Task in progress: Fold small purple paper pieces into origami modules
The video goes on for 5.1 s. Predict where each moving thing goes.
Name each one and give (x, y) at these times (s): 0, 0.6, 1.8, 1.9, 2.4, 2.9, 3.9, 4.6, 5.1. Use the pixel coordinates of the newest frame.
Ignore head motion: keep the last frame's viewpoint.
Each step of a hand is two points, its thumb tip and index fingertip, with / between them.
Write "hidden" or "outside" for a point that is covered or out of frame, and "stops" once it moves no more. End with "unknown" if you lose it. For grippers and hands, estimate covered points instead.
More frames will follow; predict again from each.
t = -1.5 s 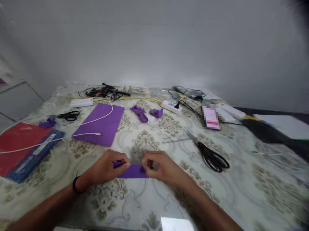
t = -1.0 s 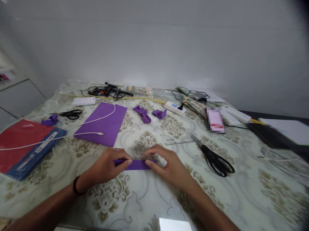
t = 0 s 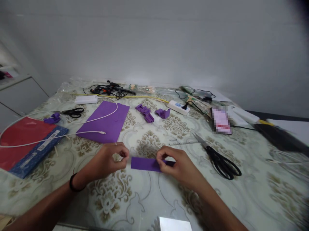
small purple paper piece: (152, 165) (142, 174) (138, 167) (140, 169) (139, 172) (140, 172) (141, 171) (141, 174) (141, 176)
left hand: (123, 157)/(125, 161) (137, 169)/(140, 172) (132, 162)/(132, 167) (135, 165)/(136, 170) (134, 169)/(137, 174) (133, 168)/(135, 172) (136, 167)/(135, 171) (136, 170)/(136, 174) (134, 169)/(136, 175)
right hand: (161, 161)/(160, 165) (146, 167)/(145, 172) (146, 162)/(145, 161) (144, 164)/(143, 167) (142, 169)/(141, 174) (144, 169)/(143, 173) (147, 167)/(147, 172) (143, 168)/(143, 172) (150, 173)/(150, 177)

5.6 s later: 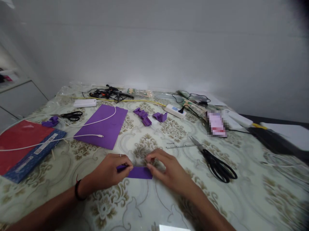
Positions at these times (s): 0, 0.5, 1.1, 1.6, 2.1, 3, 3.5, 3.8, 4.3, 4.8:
small purple paper piece: (136, 172) (137, 174) (146, 155) (139, 159) (141, 163) (144, 168) (143, 168) (143, 168) (141, 160) (139, 172)
left hand: (131, 166)/(130, 172) (133, 172)/(135, 176) (131, 160)/(133, 160) (134, 166)/(132, 169) (133, 170)/(132, 176) (128, 168)/(145, 168) (133, 180)/(142, 175) (132, 180)/(142, 175) (127, 156)/(128, 146) (132, 168)/(137, 169)
right hand: (150, 163)/(147, 163) (141, 174)/(139, 178) (152, 150)/(153, 157) (134, 171)/(140, 175) (142, 166)/(146, 173) (153, 171)/(150, 168) (153, 181)/(149, 169) (153, 185)/(149, 171) (150, 169)/(146, 162) (144, 167)/(142, 172)

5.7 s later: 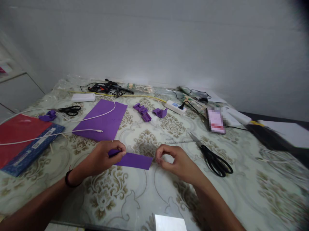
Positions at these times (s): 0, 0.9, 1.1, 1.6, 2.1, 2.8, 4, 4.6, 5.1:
small purple paper piece: (131, 160) (137, 170) (145, 165) (137, 170) (136, 154) (140, 149) (134, 191) (133, 200) (134, 195)
left hand: (124, 151)/(123, 155) (127, 167)/(128, 172) (121, 154)/(120, 160) (133, 165)/(131, 172) (126, 150)/(128, 154) (128, 151)/(126, 160) (137, 169)/(136, 167) (136, 168)/(134, 173) (136, 165)/(134, 170)
right hand: (158, 160)/(159, 162) (143, 168)/(143, 173) (149, 161)/(151, 166) (143, 166)/(144, 172) (152, 149)/(152, 148) (154, 143)/(156, 149) (137, 167)/(141, 174) (136, 170)/(140, 178) (137, 167)/(139, 175)

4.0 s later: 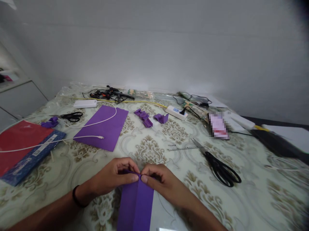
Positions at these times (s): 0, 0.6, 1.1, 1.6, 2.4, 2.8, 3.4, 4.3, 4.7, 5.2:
small purple paper piece: (137, 204) (136, 214) (136, 209) (135, 201) (134, 189) (135, 184) (132, 188) (139, 178) (137, 176) (131, 182)
left hand: (140, 179)/(138, 177) (139, 178)/(136, 183) (138, 175)/(137, 180) (135, 166)/(135, 168) (133, 162)/(132, 162) (135, 164)/(132, 163) (137, 172)/(129, 178) (134, 171)/(128, 179) (132, 168)/(127, 177) (133, 171)/(132, 177)
right hand: (139, 177)/(144, 185) (139, 180)/(143, 189) (139, 177)/(142, 186) (142, 170)/(146, 177) (142, 166)/(147, 172) (143, 162)/(147, 168) (142, 164)/(144, 169) (150, 158)/(152, 164) (148, 161)/(150, 164) (141, 168)/(143, 172)

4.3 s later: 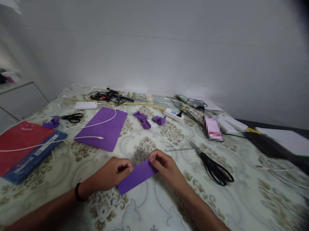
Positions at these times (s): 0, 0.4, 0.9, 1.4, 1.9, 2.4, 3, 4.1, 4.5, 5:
small purple paper piece: (137, 176) (136, 175) (130, 180) (130, 171) (134, 167) (131, 175) (132, 178) (138, 172) (136, 166) (137, 168)
left hand: (132, 169)/(127, 178) (131, 167)/(126, 175) (132, 170)/(130, 176) (129, 159)/(129, 165) (136, 179)/(138, 157) (133, 166)/(135, 162) (134, 164)/(136, 163) (135, 168)/(132, 171) (133, 160)/(129, 167) (132, 159)/(130, 167)
right hand: (148, 157)/(150, 163) (146, 160)/(148, 163) (139, 167)/(141, 171) (141, 162)/(144, 171) (139, 162)/(147, 172) (142, 159)/(147, 165) (138, 166)/(143, 167) (143, 160)/(143, 169) (144, 160)/(145, 175) (144, 162)/(142, 177)

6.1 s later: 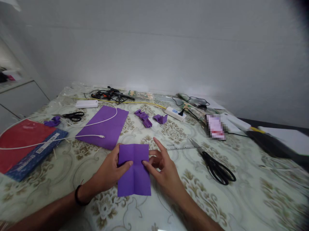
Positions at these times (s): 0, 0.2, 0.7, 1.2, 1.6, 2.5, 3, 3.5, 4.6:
small purple paper piece: (134, 169) (131, 167) (136, 167) (137, 161) (138, 164) (145, 160) (145, 166) (146, 168) (139, 156)
left hand: (133, 160)/(130, 151) (133, 157)/(129, 148) (133, 160)/(132, 149) (129, 157)/(132, 145) (135, 167)/(137, 147) (138, 155)/(142, 144) (140, 162)/(144, 149) (139, 163)/(147, 152) unknown
right hand: (143, 160)/(151, 137) (147, 163)/(136, 156) (138, 179)/(134, 166) (146, 168)/(141, 179) (145, 161)/(147, 174) (148, 152)/(149, 158) (147, 158)/(151, 165) (152, 155)/(150, 165) (153, 151)/(149, 169)

